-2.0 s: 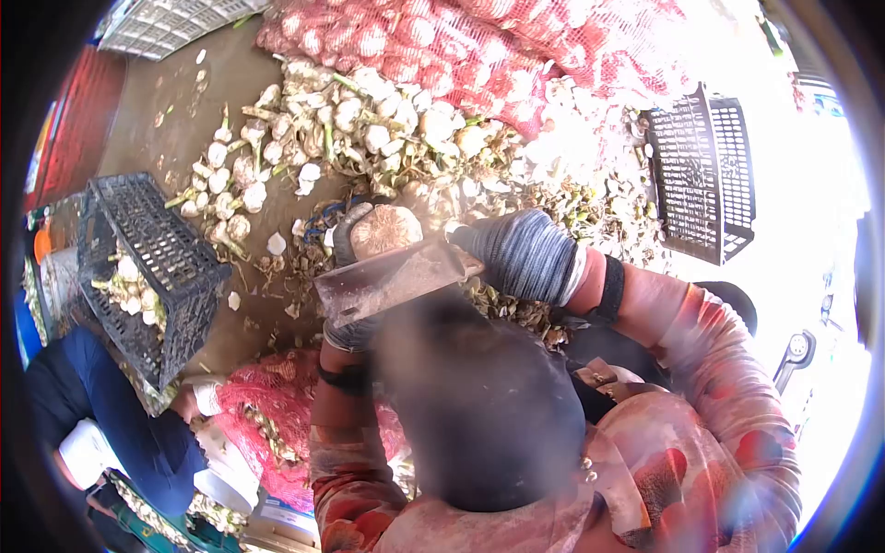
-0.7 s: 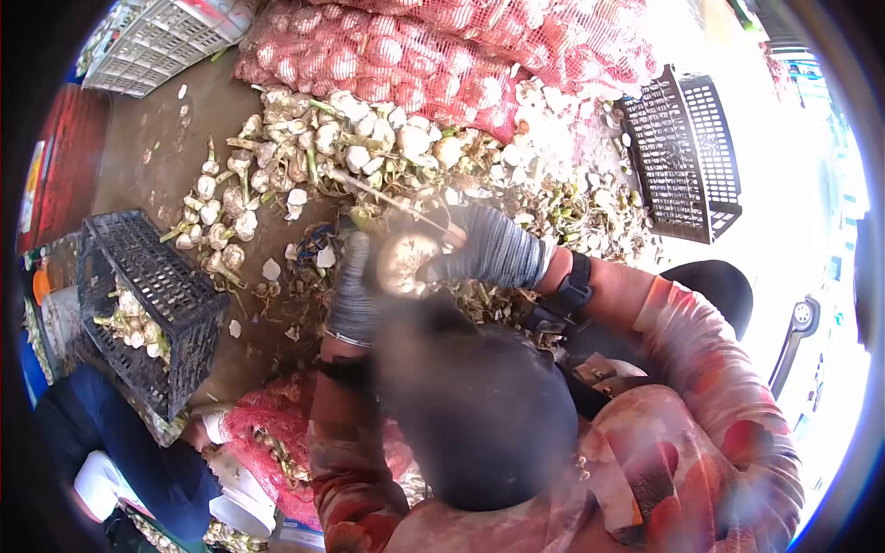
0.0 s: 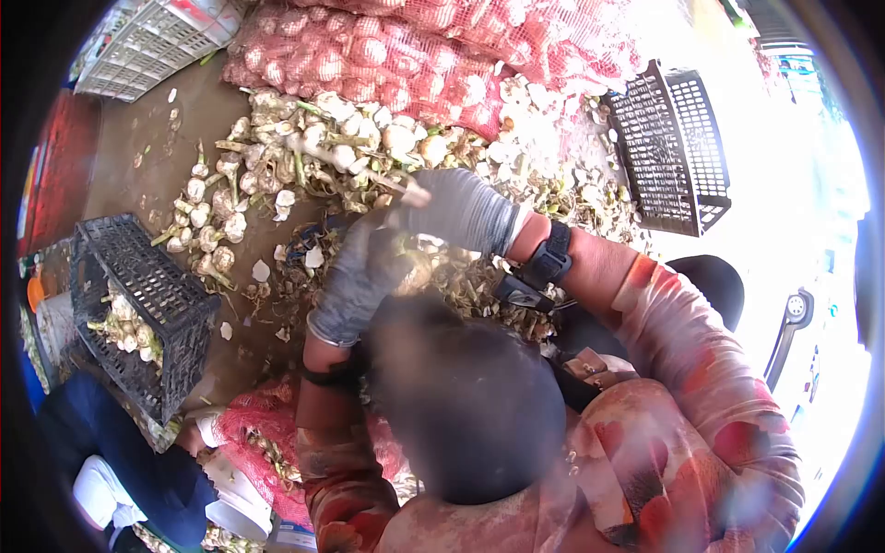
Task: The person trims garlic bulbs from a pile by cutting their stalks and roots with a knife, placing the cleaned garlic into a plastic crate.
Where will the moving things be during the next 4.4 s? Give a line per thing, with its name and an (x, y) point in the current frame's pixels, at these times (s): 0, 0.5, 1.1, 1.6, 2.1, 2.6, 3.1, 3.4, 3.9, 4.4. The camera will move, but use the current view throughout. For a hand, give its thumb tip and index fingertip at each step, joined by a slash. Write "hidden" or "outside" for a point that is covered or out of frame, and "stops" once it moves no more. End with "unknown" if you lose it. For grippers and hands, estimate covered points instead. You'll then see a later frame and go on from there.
cleaver knife: (362, 169) (401, 169) (377, 273) (478, 177) (437, 220) (405, 257) (401, 156) (361, 226) (395, 211) (451, 211)
large garlic bulb: (408, 265) (364, 214) (373, 219) (287, 325) hidden hidden hidden hidden hidden hidden
garlic bulb: hidden hidden hidden hidden hidden hidden (361, 248) (351, 252) (373, 283) hidden
garlic bulb: hidden hidden hidden hidden hidden hidden (225, 372) (225, 372) (225, 372) (230, 352)
left hand: (412, 258)/(399, 213) (402, 231)/(366, 185) (400, 247)/(352, 203) (317, 332)/(258, 307) (361, 341)/(338, 318) (392, 280)/(389, 267) (388, 272)/(359, 226) (377, 258)/(358, 231) (398, 300)/(384, 272) (251, 334)/(239, 338)
right hand: (405, 228)/(421, 210) (408, 234)/(418, 242) (452, 254)/(444, 239) (522, 196)/(527, 188) (484, 241)/(490, 220) (464, 250)/(462, 244) (400, 243)/(402, 244) (416, 247)/(420, 236) (460, 213)/(460, 205) (489, 224)/(492, 211)

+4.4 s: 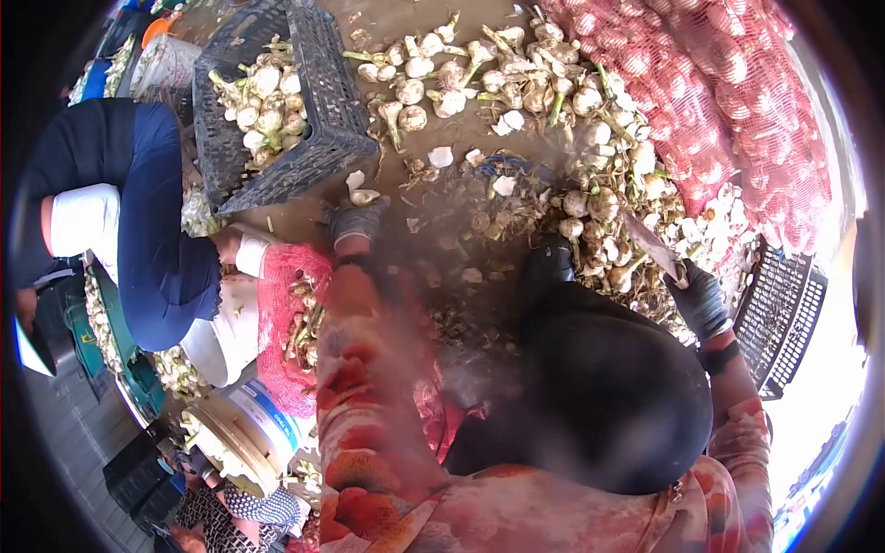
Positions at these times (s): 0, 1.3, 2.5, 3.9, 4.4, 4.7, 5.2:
cleaver knife: (651, 245) (682, 245) (675, 205) (681, 223) (679, 254) (655, 249) (602, 235)
left hand: (388, 201)/(368, 195) (403, 76)/(374, 64) (514, 74)/(512, 64) (565, 178)/(566, 178) (314, 325)/(305, 308) (441, 205)/(434, 173) (508, 188)/(506, 177)
right hand: (672, 276)/(677, 269) (690, 284)/(696, 278) (690, 230)/(702, 229) (689, 262)/(690, 243) (688, 296)/(694, 283) (670, 288)/(674, 278) (639, 267)/(642, 250)

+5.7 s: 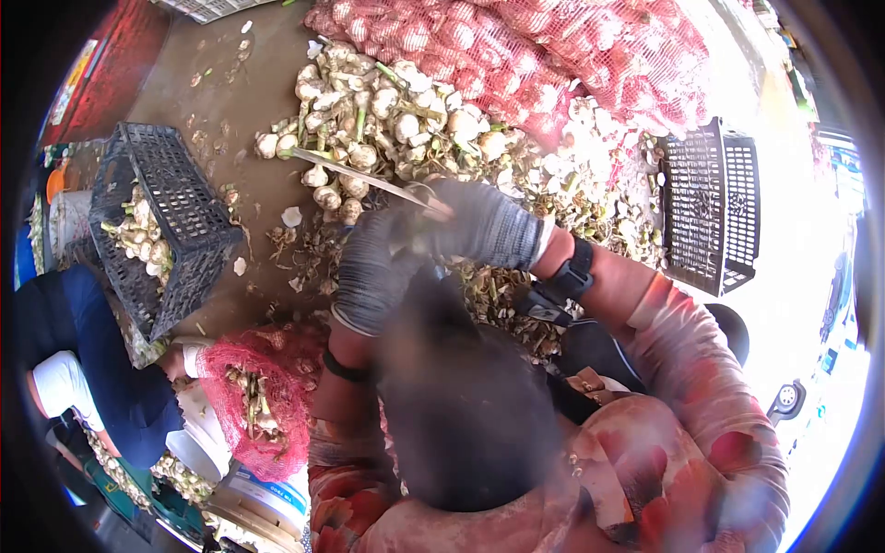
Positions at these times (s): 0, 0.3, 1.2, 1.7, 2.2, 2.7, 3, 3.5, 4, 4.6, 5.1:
cleaver knife: (373, 180) (431, 128) (472, 141) (433, 185) (456, 157) (463, 129) (430, 225) (519, 163) (484, 166) (435, 202) (426, 145)
garlic bulb: (408, 235) (393, 193) hidden hidden hidden hidden hidden hidden hidden hidden hidden
garlic bulb: hidden hidden (314, 154) (347, 194) (447, 191) (431, 176) (437, 191) (421, 236) hidden hidden hidden
garlic bulb: (268, 145) (268, 145) (268, 145) (268, 145) (268, 145) (268, 145) (268, 145) (268, 145) (266, 147) (356, 206) (437, 206)
left hand: (418, 247)/(403, 215) (430, 212)/(412, 164) (316, 145)/(313, 152) (323, 168)/(336, 159) (446, 218)/(443, 213) (462, 204)/(456, 165) (428, 232)/(428, 206) (430, 244)/(410, 203) (259, 140)/(251, 132) (342, 203)/(341, 183) (450, 216)/(439, 184)
right hand: (421, 242)/(428, 207) (435, 198)/(427, 206) (495, 187)/(509, 183) (481, 214)/(495, 199) (471, 213)/(486, 201) (461, 213)/(467, 202) (508, 227)/(500, 209) (549, 196)/(550, 188) (530, 193)/(540, 185) (491, 224)/(493, 205) (462, 211)/(474, 191)

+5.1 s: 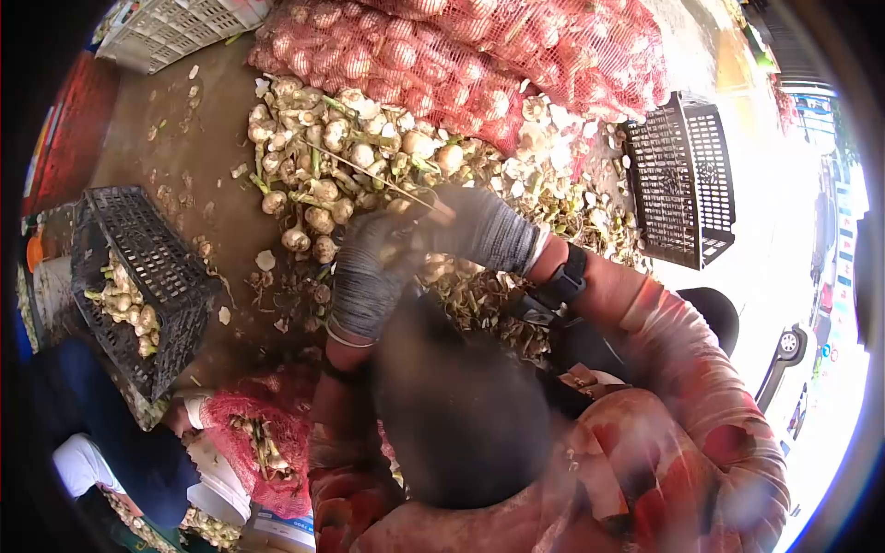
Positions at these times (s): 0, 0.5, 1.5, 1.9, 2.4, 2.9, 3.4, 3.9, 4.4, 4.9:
cleaver knife: (380, 180) (394, 206) (461, 171) (447, 187) (443, 193) (422, 223) (394, 266) (447, 183) (443, 192) (389, 249)
garlic bulb: (401, 238) (376, 228) hidden hidden hidden hidden hidden hidden hidden hidden
garlic bulb: (274, 202) (274, 202) (274, 202) (267, 193) (343, 254) (381, 197) (391, 222) (387, 274) hidden hidden
garlic bulb: (319, 218) (319, 218) (319, 218) (319, 218) (319, 218) (319, 218) (319, 218) (319, 218) (317, 205) (335, 252)
left hand: (414, 249)/(398, 218) (397, 240)/(387, 205) (133, 320)/(142, 277) (281, 183)/(275, 188) (369, 244)/(360, 234) (398, 221)/(394, 205) (391, 255)/(385, 228) (396, 279)/(372, 245) (323, 215)/(299, 202) (336, 244)/(335, 235)
right hand: (425, 241)/(435, 217) (441, 235)/(447, 227) (494, 201)/(501, 189) (484, 213)/(494, 199) (460, 225)/(470, 219) (413, 218)/(423, 211) (473, 255)/(460, 233) (489, 209)/(493, 202) (484, 221)/(492, 208) (448, 257)/(451, 241)

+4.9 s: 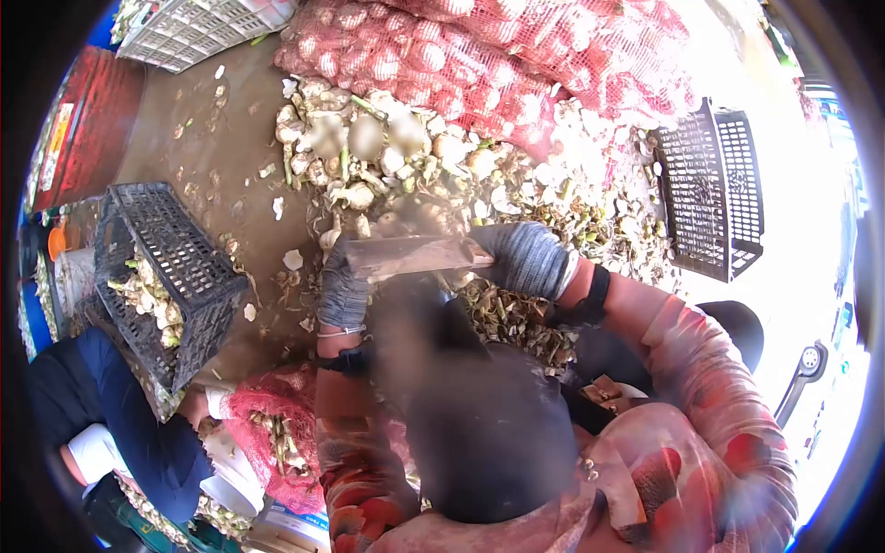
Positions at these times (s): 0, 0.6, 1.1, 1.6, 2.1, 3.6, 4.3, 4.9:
cleaver knife: (418, 254) (433, 151) (408, 207) (408, 287) (490, 172) (468, 222) (469, 192) (462, 193)
garlic bulb: (362, 256) (418, 229) (404, 227) (420, 235) (414, 279) hidden hidden hidden
garlic bulb: hidden hidden hidden hidden hidden (360, 197) (347, 266) hidden
left hand: (364, 247)/(363, 238) (415, 244)/(402, 208) (429, 236)/(431, 213) (425, 279)/(421, 253) (436, 289)/(434, 272) (356, 187)/(344, 186) (319, 250)/(341, 235) (283, 227)/(284, 224)
right hand: (477, 264)/(481, 248) (441, 237)/(451, 220) (444, 252)/(455, 230) (493, 275)/(473, 256) (519, 213)/(519, 191) (510, 238)/(518, 226) (493, 232)/(501, 220) (487, 240)/(500, 227)

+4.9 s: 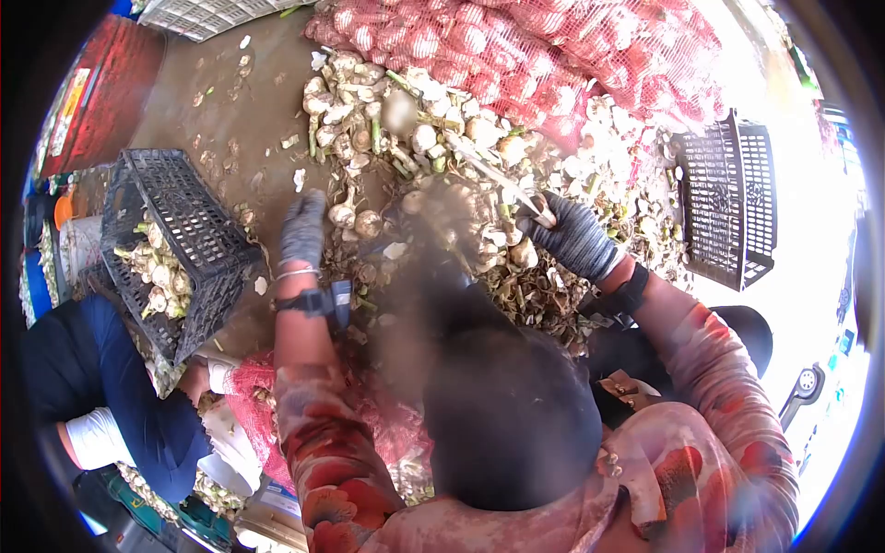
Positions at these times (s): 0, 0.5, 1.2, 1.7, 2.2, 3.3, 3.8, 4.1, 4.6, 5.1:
cleaver knife: (498, 176) (435, 227) (473, 170) (454, 254) (520, 179) (483, 236) (508, 180) (464, 144) (445, 231) (450, 280)
garlic bulb: (342, 214) (390, 224) (458, 193) (448, 213) (459, 242) hidden hidden hidden hidden hidden
garlic bulb: (368, 223) (368, 223) (368, 223) (368, 223) (368, 223) (369, 214) (404, 239) (447, 220) (439, 202) (454, 232)
left hand: (306, 198)/(306, 195) (405, 221)/(397, 210) (471, 212)/(457, 186) (446, 253)/(440, 219) (486, 257)/(464, 222) (377, 215)/(370, 206) (431, 238)/(400, 213) (471, 233)/(433, 182) (452, 235)/(443, 202) (435, 283)/(438, 255)
right hand: (521, 223)/(532, 212) (490, 243)/(499, 228) (479, 222)/(489, 211) (532, 254)/(520, 238) (555, 216)/(557, 206) (534, 254)/(534, 237) (525, 220)/(526, 213) (473, 229)/(484, 209) (513, 237)/(515, 220) (527, 258)/(511, 241)

